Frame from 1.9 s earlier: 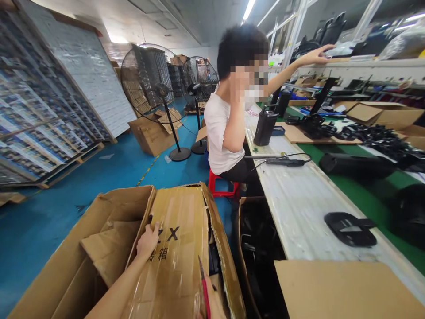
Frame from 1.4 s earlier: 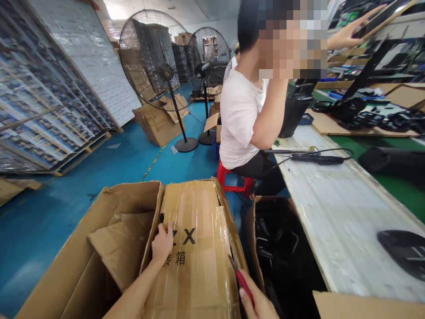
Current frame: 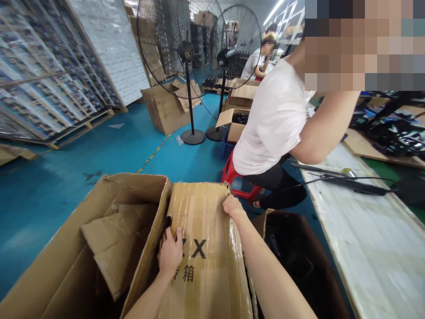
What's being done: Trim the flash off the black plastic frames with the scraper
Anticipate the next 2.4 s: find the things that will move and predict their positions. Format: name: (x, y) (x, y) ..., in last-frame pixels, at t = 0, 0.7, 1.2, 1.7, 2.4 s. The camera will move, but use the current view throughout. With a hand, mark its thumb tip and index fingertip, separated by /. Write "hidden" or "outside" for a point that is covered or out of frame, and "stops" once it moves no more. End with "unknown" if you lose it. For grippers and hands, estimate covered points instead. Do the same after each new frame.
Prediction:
red-handled scissors: (229, 191) (234, 195) (230, 191) (240, 210) (224, 257)
taped cardboard box with black lettering: (203, 253) (204, 251) (204, 248) (205, 250) (214, 279)
left hand: (178, 229)/(174, 229) (177, 228)/(174, 229) (177, 228)/(174, 229) (176, 228)/(173, 229) (188, 299)/(175, 241)
right hand: (221, 201)/(226, 198) (229, 194)/(232, 193) (223, 197)/(227, 194) (240, 204)/(236, 197) (217, 275)/(215, 238)

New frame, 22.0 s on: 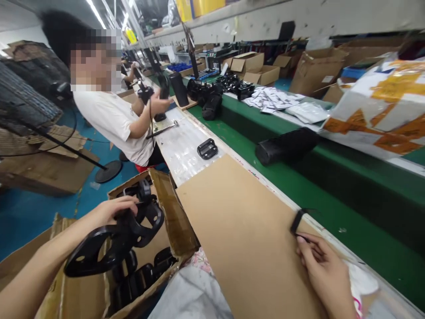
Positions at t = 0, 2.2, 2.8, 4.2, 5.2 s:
bunch of black plastic frames: (120, 235) (231, 189) stops
black plastic frame: hidden (318, 231) (323, 239) (349, 271) (344, 267)
left hand: (130, 218)/(133, 217) (323, 215)/(318, 209) (335, 214)/(323, 223) (348, 236)/(333, 248) (357, 252)/(347, 252)
right hand: (297, 237)/(297, 236) (325, 265)/(311, 247) (317, 261)/(305, 243) (351, 290)/(383, 260) (328, 272)/(379, 257)

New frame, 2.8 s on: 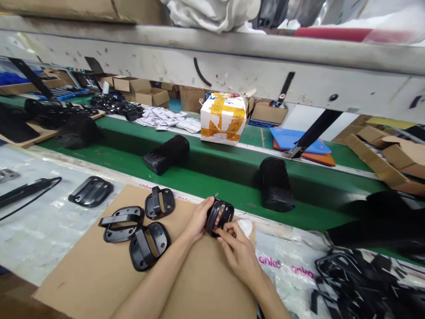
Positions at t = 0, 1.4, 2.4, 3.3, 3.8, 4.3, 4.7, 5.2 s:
black plastic frame: (220, 218) (233, 231) (231, 230) (234, 230) stops
left hand: (217, 196)/(218, 205) (227, 206)/(224, 221) (231, 215)/(232, 217) (234, 215)/(234, 214) (234, 216)/(236, 217) (234, 216)/(234, 216) (234, 214)/(230, 222) (227, 206)/(228, 219)
right hand: (222, 237)/(212, 230) (235, 245)/(241, 210) (227, 241)/(240, 210) (228, 241)/(240, 210) (228, 242)/(239, 211) (232, 242)/(241, 212) (232, 242)/(241, 212) (236, 243)/(243, 212)

